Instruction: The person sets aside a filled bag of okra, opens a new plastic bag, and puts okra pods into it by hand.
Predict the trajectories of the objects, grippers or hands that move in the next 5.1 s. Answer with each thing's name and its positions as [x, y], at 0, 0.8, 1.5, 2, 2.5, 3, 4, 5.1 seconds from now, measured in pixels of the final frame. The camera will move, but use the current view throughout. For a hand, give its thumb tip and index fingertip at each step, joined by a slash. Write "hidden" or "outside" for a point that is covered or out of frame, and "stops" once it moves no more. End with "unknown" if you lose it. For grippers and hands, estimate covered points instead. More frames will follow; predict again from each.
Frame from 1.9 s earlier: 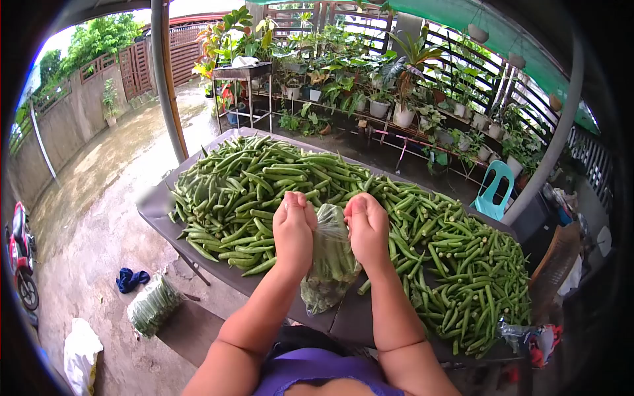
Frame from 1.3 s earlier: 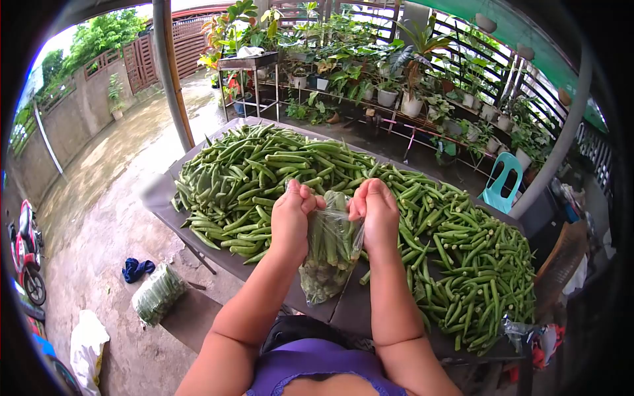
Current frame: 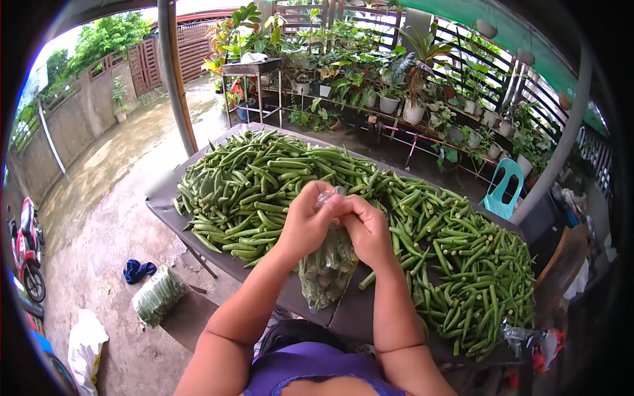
left hand: [339, 202]/[334, 191] [339, 205]/[322, 213] [331, 221]/[322, 224] [333, 211]/[324, 217] [332, 212]/[329, 218] [344, 232]/[338, 235] [343, 241]/[343, 217] [342, 227]/[334, 222]
right hand: [342, 216]/[336, 215] [342, 218]/[344, 221] [344, 222]/[339, 216] [341, 228]/[350, 217] [342, 233]/[356, 235] [340, 276]/[361, 282] [339, 234]/[338, 229] [348, 228]/[351, 222]

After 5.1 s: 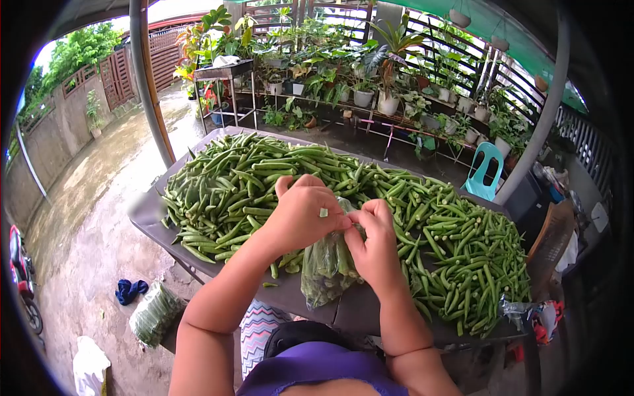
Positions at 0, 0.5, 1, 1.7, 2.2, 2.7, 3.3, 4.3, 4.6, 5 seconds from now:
clear bag packed with okra: [330, 257] [331, 260] [329, 260] [336, 249] [354, 283] [350, 287] [344, 293] stops
left hand: [343, 225]/[334, 220] [345, 218]/[339, 223] [343, 216]/[337, 221] [329, 198]/[349, 206] [343, 208]/[357, 215] [344, 248]/[346, 235] [326, 263]/[336, 246] [323, 269]/[333, 249] [321, 276]/[333, 251] [326, 262]/[330, 249]
right hand: [348, 225]/[351, 219] [340, 238]/[349, 224] [348, 224]/[352, 222] [320, 305]/[381, 254] [395, 258]/[380, 239] [372, 251]/[370, 235] [378, 277]/[377, 268] [369, 274]/[367, 266] [369, 272]/[365, 265] [368, 267]/[367, 263]

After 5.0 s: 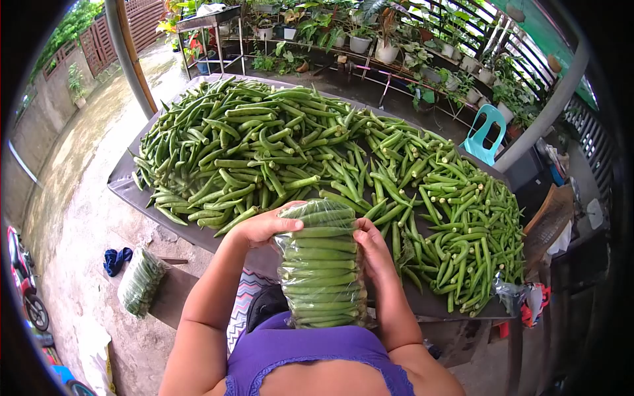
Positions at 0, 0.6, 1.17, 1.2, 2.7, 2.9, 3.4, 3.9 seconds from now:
clear bag packed with okra: [322, 264] [319, 261] [318, 259] [317, 258] [324, 254] [324, 254] [321, 254] [334, 254]
left hand: [303, 227]/[311, 208] [280, 209]/[302, 205] [290, 242]/[276, 226] [292, 242]/[277, 226] [299, 236]/[283, 223] [300, 234]/[283, 224] [293, 214]/[277, 220] [318, 213]/[304, 202]
right hand: [354, 232]/[354, 226] [351, 224]/[350, 224] [353, 243]/[353, 222] [353, 242]/[353, 222] [352, 225]/[352, 224] [351, 225]/[352, 223] [345, 227]/[343, 209] [343, 243]/[366, 214]

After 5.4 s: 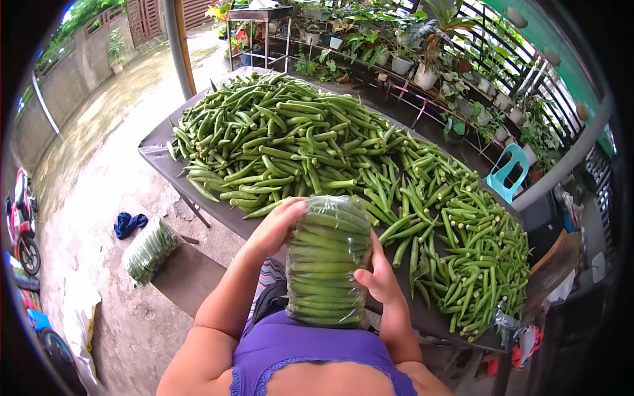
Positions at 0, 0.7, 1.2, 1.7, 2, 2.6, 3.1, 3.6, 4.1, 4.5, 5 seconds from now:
clear bag packed with okra: [329, 261] [330, 259] [270, 262] [173, 289] [179, 282] [183, 262] hidden hidden hidden [179, 268] [179, 268]
thin clear plastic bag: [506, 325] [506, 325] [506, 325] [506, 325] [506, 325] [506, 325] [506, 325] [516, 310] [566, 301] [405, 248] [352, 217]
left hand: [302, 202]/[313, 201] [318, 217]/[313, 205] [257, 278]/[269, 242] [165, 279]/[170, 274] [176, 269]/[163, 255] [193, 281]/[180, 254] [228, 260]/[214, 237] [293, 213]/[293, 200] [333, 236]/[338, 230] [348, 235]/[360, 229] [324, 219]/[330, 217]
right hand: [353, 272]/[364, 224] [345, 269]/[370, 237] [295, 283]/[307, 223] [321, 276]/[322, 250] [291, 274]/[298, 253] [348, 292]/[352, 281] [482, 370]/[484, 371] [536, 313]/[537, 311] [563, 337]/[566, 330] [364, 275]/[365, 272] [392, 232]/[366, 212]

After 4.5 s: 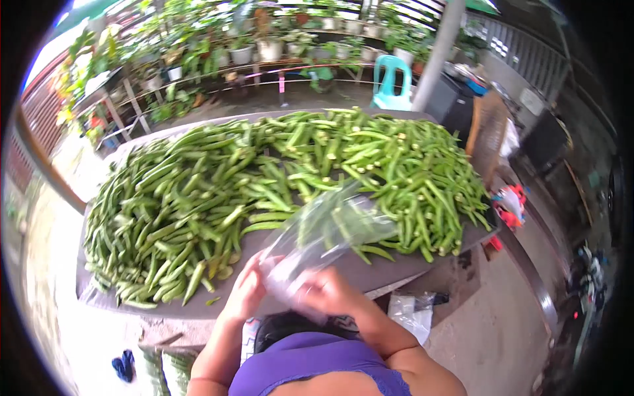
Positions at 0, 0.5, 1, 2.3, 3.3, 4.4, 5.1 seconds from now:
thin clear plastic bag: [322, 238] [252, 249] [262, 239] [233, 243] [277, 270] [285, 261] [277, 265]
left hand: [257, 272]/[269, 252] [231, 270]/[234, 264] [231, 253]/[237, 251] [259, 250]/[264, 251] [243, 258]/[248, 258] [259, 261]/[268, 257] [249, 259]/[256, 249]
right hand: [300, 291]/[300, 288] [287, 247]/[262, 233] [303, 202]/[291, 205] [310, 250]/[307, 253] [316, 263]/[319, 267] [303, 268]/[309, 245] [302, 269]/[306, 251]

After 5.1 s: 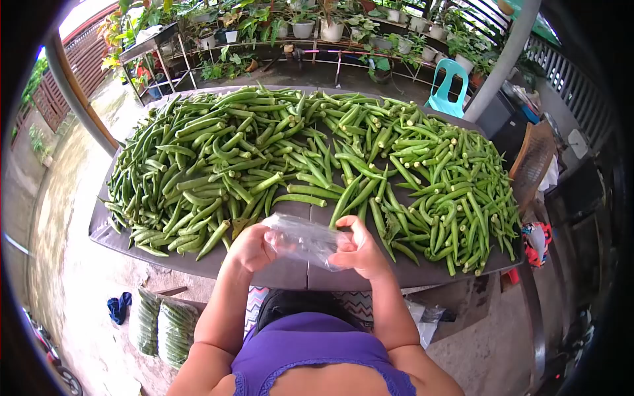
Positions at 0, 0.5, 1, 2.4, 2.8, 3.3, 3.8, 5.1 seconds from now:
thin clear plastic bag: [304, 241] [309, 232] [319, 249] [338, 262] [339, 259] [334, 259] stops
pair of short okra pods: hidden hidden hidden [444, 214] [439, 209] [335, 250] stops
left hand: [277, 228]/[286, 220] [274, 228]/[281, 219] [281, 258]/[291, 245] [298, 265]/[312, 251] [299, 264]/[312, 248] [306, 270]/[325, 242] [296, 273]/[311, 244] [296, 271]/[310, 245]
right hand: [331, 250]/[338, 233] [351, 238]/[352, 218] [358, 231]/[356, 228] [439, 210]/[446, 207] [445, 199]/[446, 193] [340, 255]/[345, 241] [494, 263]/[497, 264] [462, 236]/[458, 228]

